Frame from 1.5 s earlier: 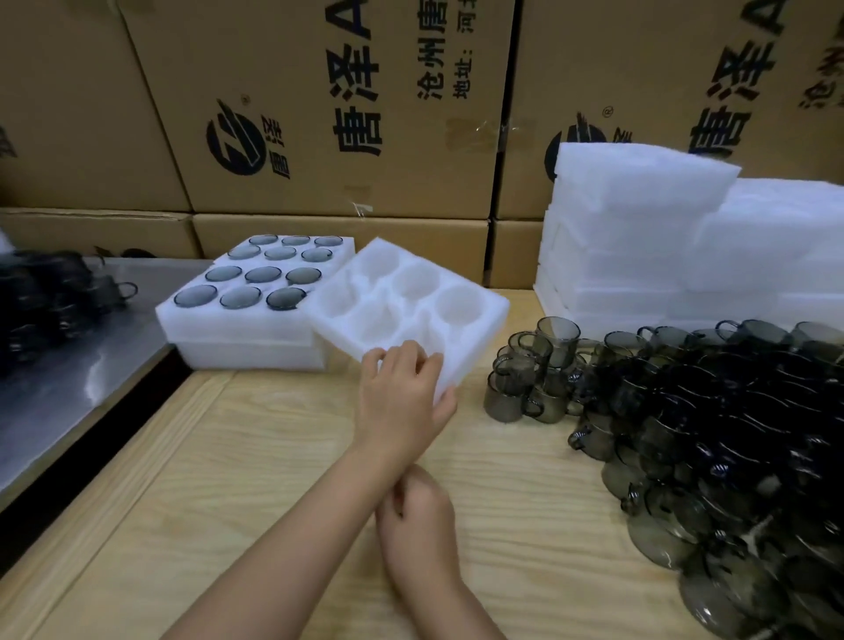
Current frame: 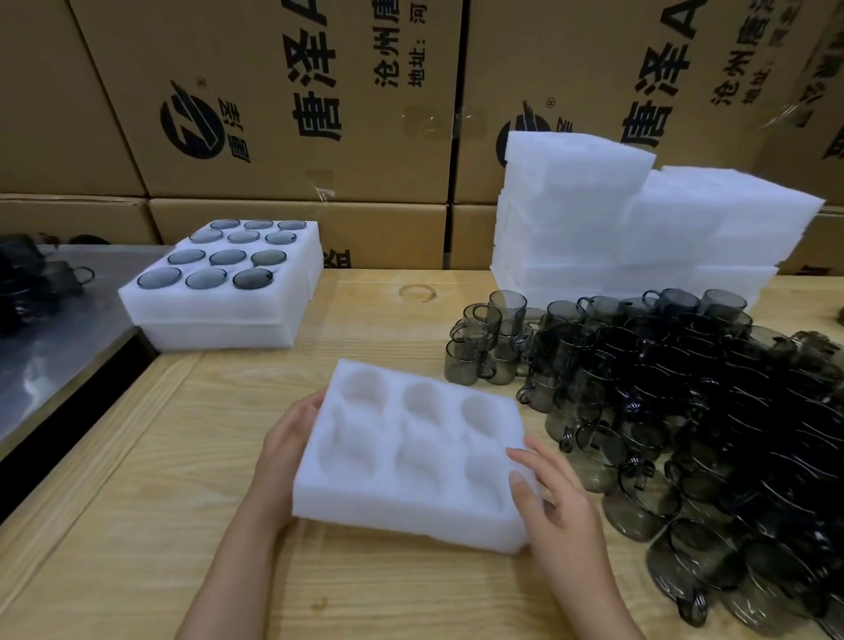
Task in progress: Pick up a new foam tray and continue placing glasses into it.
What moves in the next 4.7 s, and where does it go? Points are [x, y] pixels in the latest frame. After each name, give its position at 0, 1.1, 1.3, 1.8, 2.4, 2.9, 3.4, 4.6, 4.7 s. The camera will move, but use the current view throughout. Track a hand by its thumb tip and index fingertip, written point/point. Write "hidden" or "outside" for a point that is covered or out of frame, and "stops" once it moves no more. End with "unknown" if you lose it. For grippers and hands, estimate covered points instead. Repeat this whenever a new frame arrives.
white six-slot foam tray: [411, 453] [440, 464] [419, 471] stops
smoky glass mug: [472, 338] [461, 337] [407, 370] [367, 402] [364, 412] [357, 413] [350, 413] stops
smoky glass mug: [506, 313] [506, 313] [506, 313] [506, 313] [506, 313] [506, 313] [506, 313] [416, 389] [416, 395]
left hand: [330, 404]/[344, 399] [361, 441]/[362, 395] [361, 432]/[361, 386] [370, 430]/[363, 385] [350, 448]/[362, 391] [353, 421]/[368, 394] [350, 445]/[352, 391] [410, 405]/[396, 345] [415, 412]/[400, 350]
right hand: [508, 478]/[500, 458] [464, 329]/[465, 329] [412, 368]/[417, 371] [379, 405]/[375, 409] [372, 435]/[394, 431] [340, 410]/[344, 376] [448, 315]/[464, 289] [427, 398]/[384, 354] [431, 402]/[384, 361]

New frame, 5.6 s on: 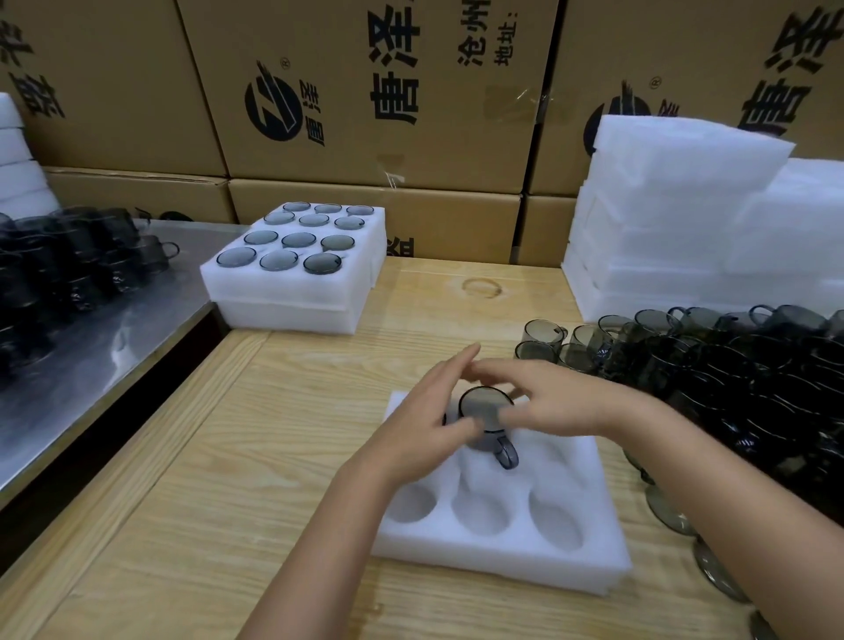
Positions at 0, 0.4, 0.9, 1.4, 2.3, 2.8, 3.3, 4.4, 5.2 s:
smoky glass mug: [485, 414] [487, 423] [490, 435] stops
smoky glass mug: [615, 330] [615, 330] [615, 330] [618, 333] [554, 432] [563, 452] hidden [554, 436] [554, 436]
smoky glass mug: hidden hidden hidden hidden hidden hidden hidden [783, 447] [421, 461]
left hand: [488, 419]/[484, 344] [503, 421]/[468, 370] [498, 409]/[468, 357] [484, 414]/[475, 382] [547, 429]/[549, 407] [569, 400]/[538, 349] [573, 442]/[524, 383] [392, 447]/[396, 409] [404, 477]/[402, 433]
right hand: [483, 415]/[445, 376] [454, 426]/[450, 371] [500, 366]/[495, 347] [603, 331]/[612, 351] [564, 430]/[564, 443] [518, 392]/[506, 367] [516, 420]/[514, 381] [793, 440]/[787, 426] [401, 459]/[437, 427]

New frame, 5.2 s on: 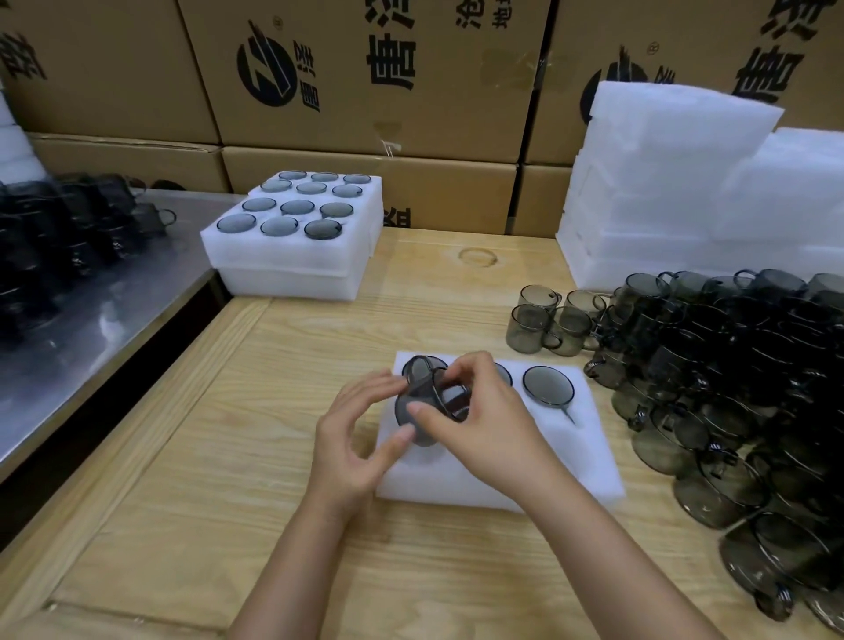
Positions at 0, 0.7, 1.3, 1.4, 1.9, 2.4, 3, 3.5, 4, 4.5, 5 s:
smoky glass mug: [427, 404] [416, 421] [404, 442] [402, 445] [423, 434] stops
smoky glass mug: hidden hidden hidden hidden [663, 338] [641, 349] [468, 383] [504, 388] [525, 426] [521, 427] [539, 437]
left hand: [411, 420]/[407, 383] [389, 397]/[397, 372] [447, 387]/[458, 357] [430, 380]/[435, 348] [405, 397]/[403, 354] [378, 380]/[380, 346] [459, 434]/[437, 365] [479, 453]/[447, 367] [462, 449]/[454, 379] [452, 406]/[457, 372] [531, 417]/[544, 391]
right hand: [408, 404]/[441, 375] [378, 431]/[401, 392] [387, 425]/[381, 357] [383, 403]/[383, 353] [650, 351]/[682, 335] [639, 368]/[647, 361] [483, 393]/[481, 341] [435, 406]/[453, 349] [487, 451]/[477, 372] [464, 445]/[466, 375] [442, 436]/[435, 368]

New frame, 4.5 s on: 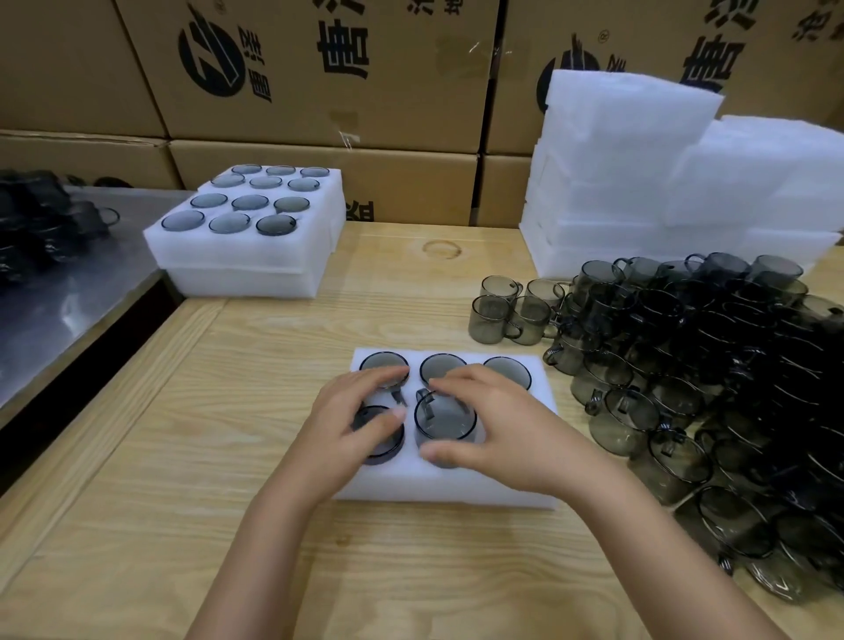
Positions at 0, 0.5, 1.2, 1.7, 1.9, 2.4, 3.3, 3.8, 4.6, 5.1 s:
white six-slot foam tray: [446, 426] [446, 426] [446, 426] [446, 426] [446, 426] [446, 426] [446, 426] [446, 426] [445, 428] [277, 366]
smoky glass mug: [446, 422] [462, 432] [486, 447] stops
smoky glass mug: [622, 420] [622, 420] [624, 423] [625, 424] [626, 402] [555, 410] [521, 430] [401, 379] [253, 317] [253, 317]
left hand: [403, 402]/[412, 367] [484, 409]/[501, 381] [511, 432]/[497, 373] [500, 422]/[496, 382] [495, 408]/[496, 373] [556, 441]/[534, 387] [533, 439]/[512, 358] [549, 405]/[565, 390] [547, 499]/[509, 433] [355, 400]/[336, 367]
right hand: [417, 440]/[421, 369] [401, 432]/[392, 364] [564, 408]/[581, 387] [621, 416]/[625, 413] [630, 404]/[628, 404] [544, 423]/[556, 412] [501, 412]/[498, 360] [472, 424]/[462, 355] [537, 421]/[540, 391] [410, 430]/[416, 399]

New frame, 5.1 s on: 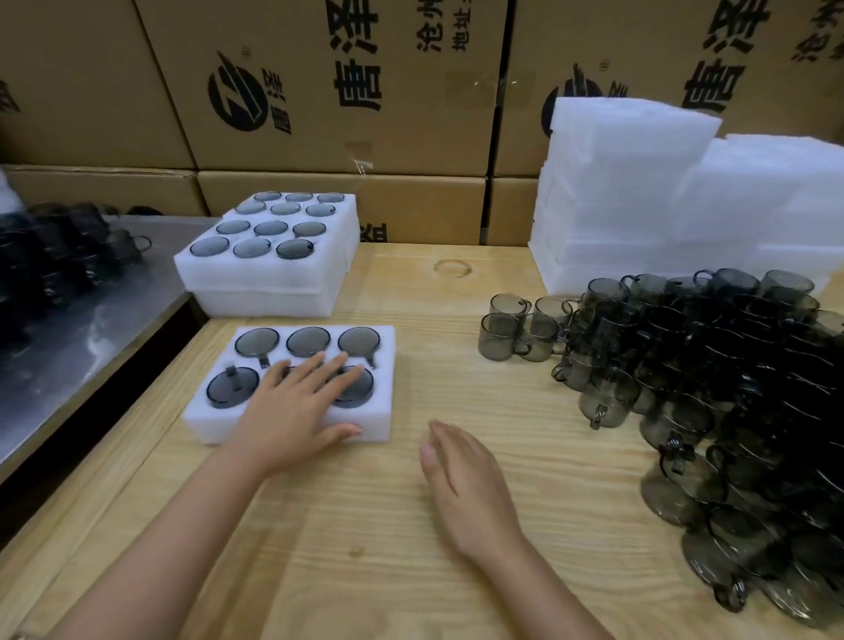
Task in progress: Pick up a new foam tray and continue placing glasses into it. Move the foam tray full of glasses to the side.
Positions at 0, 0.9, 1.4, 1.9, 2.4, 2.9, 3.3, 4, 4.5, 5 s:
white six-slot foam tray: [295, 383] [229, 337] stops
white six-slot foam tray: [633, 129] [633, 129] [633, 129] [628, 125] [591, 84] [470, 430] [480, 474] [488, 478] [497, 483] [500, 485]
smoky glass mug: [608, 396] [608, 396] [608, 396] [608, 396] [608, 396] [608, 396] [608, 396] [608, 396] [601, 401] [427, 411]
left hand: [368, 415]/[350, 383] [270, 370]/[282, 319] [421, 406]/[412, 378] [422, 413]/[418, 406] [421, 412]/[419, 404] [303, 409]/[317, 392] [394, 448]/[386, 396] [396, 455]/[394, 404] [406, 458]/[403, 405] [414, 461]/[399, 397]
right hand: [420, 444]/[426, 415] [416, 449]/[426, 411] [430, 408]/[431, 405] [596, 138]/[631, 86] [569, 149]/[600, 128] [554, 526]/[549, 495] [586, 560]/[576, 535] [597, 402]/[619, 393] [595, 396]/[610, 403] [440, 414]/[446, 420]

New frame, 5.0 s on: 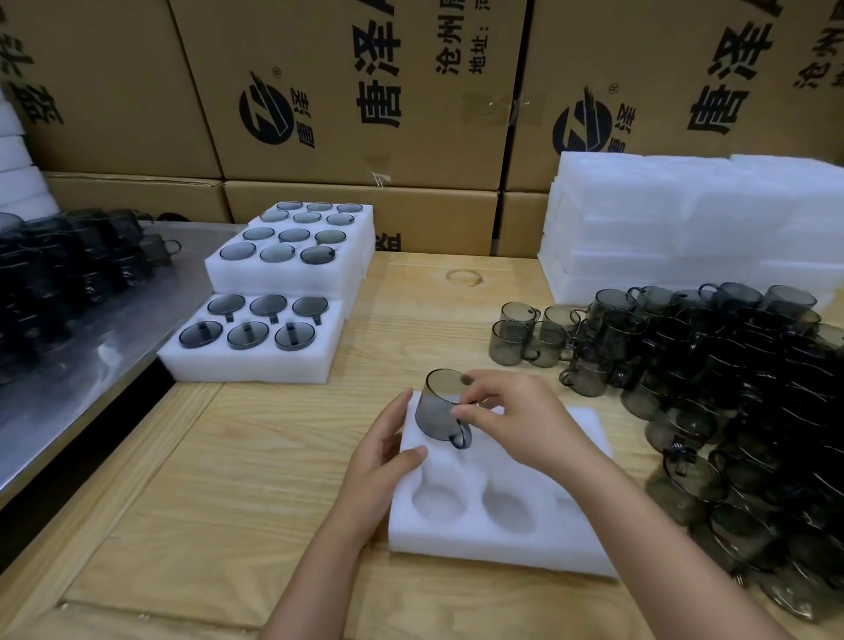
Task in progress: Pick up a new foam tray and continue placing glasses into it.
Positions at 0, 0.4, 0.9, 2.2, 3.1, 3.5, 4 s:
smoky glass mug: [444, 405] [445, 416] [445, 422] [458, 433] [458, 433] hidden hidden
smoky glass mug: hidden hidden hidden hidden [529, 411] [520, 413] [511, 416]
left hand: [430, 454]/[415, 395] [421, 455]/[420, 401] [409, 420]/[415, 389] [456, 395]/[448, 372] [525, 427]/[528, 368] [531, 435]/[496, 390] [507, 438]/[491, 398]
right hand: [455, 410]/[460, 416] [449, 421]/[461, 424] [444, 428]/[456, 425] [609, 343]/[628, 325] [504, 396]/[524, 372] [495, 409]/[486, 380] [488, 423]/[486, 390]

